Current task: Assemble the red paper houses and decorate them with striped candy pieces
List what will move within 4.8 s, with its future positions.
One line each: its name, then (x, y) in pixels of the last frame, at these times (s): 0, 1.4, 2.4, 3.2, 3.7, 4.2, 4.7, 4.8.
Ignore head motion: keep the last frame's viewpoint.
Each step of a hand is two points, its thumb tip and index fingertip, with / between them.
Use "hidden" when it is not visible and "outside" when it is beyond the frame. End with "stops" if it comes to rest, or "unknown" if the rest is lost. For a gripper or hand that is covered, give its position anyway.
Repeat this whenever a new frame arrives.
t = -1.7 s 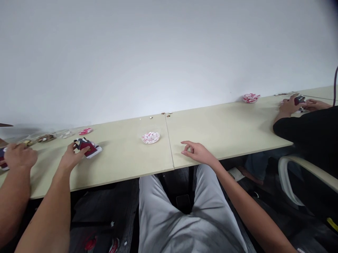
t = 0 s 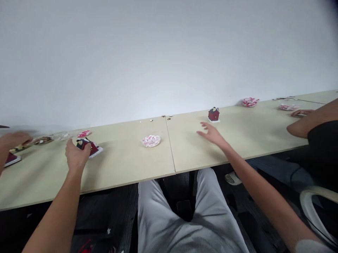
red paper house: (214, 115) (189, 135) (191, 142) (189, 143) stops
striped candy piece: hidden (162, 130) (177, 144) (175, 142) (176, 142) (178, 143) (181, 145) (181, 144)
left hand: (91, 142)/(76, 138) (162, 131)/(163, 129) (178, 145)/(180, 145) (176, 142)/(179, 141) (177, 144)/(178, 141) (179, 145)/(179, 143) (182, 147)/(183, 144) (183, 147)/(183, 144)
right hand: (198, 131)/(201, 124) (188, 137)/(194, 125) (189, 143)/(195, 130) (188, 147)/(191, 130) stops

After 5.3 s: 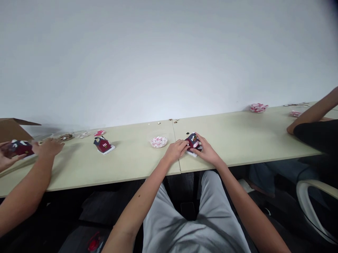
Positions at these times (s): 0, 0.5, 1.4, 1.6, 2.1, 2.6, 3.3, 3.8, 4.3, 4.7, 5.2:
left hand: (189, 147)/(189, 144) (189, 147)/(187, 146) (188, 147)/(189, 146) (188, 147)/(189, 146) (188, 147)/(188, 146) (187, 147)/(188, 145) (188, 148)/(189, 145) (191, 151)/(186, 134) stops

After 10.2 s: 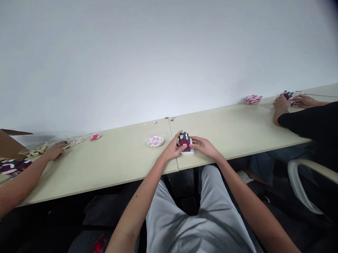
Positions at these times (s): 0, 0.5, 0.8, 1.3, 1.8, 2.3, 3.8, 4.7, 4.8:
red paper house: (185, 143) (185, 143) (185, 143) (185, 143) (172, 151) (104, 158) (76, 154) stops
red paper house: (287, 97) (287, 97) (287, 97) (287, 97) (287, 97) (287, 97) (194, 127) (178, 145) (178, 146)
left hand: (187, 146)/(183, 131) (187, 146)/(182, 130) (187, 147)/(182, 130) (187, 146)/(183, 131) (173, 154)/(169, 139) (104, 157)/(95, 148) (156, 138)/(157, 136) (178, 145)/(180, 144) (177, 145)/(179, 144)
right hand: (190, 145)/(187, 139) (189, 145)/(187, 139) (189, 145)/(187, 139) (188, 146)/(185, 139) (201, 138)/(200, 129) (223, 116)/(230, 109) (195, 129)/(202, 122) (190, 145)/(189, 135) (189, 146)/(188, 136)

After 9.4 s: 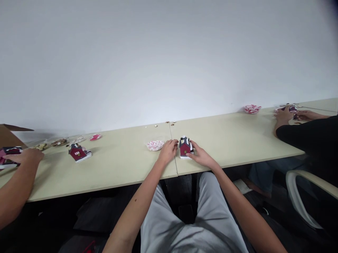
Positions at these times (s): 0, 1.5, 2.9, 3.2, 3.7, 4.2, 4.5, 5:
red paper house: (185, 148) (190, 145) (189, 146) (188, 146) (187, 146) (181, 154) (176, 156) (147, 164)
red paper house: (291, 110) (291, 110) (291, 110) (291, 110) (291, 110) (291, 110) (291, 110) (208, 126)
left hand: (175, 146)/(179, 144) (180, 146)/(181, 143) (183, 148)/(183, 147) (183, 149)/(184, 148) (184, 149)/(183, 148) (182, 158)/(178, 140) (180, 160)/(174, 143) (149, 165)/(141, 151)
right hand: (187, 154)/(188, 140) (190, 149)/(195, 139) (189, 150)/(191, 139) (189, 150)/(191, 139) (188, 151)/(189, 140) (184, 159)/(180, 144) (185, 158)/(181, 139) (209, 126)/(219, 118)

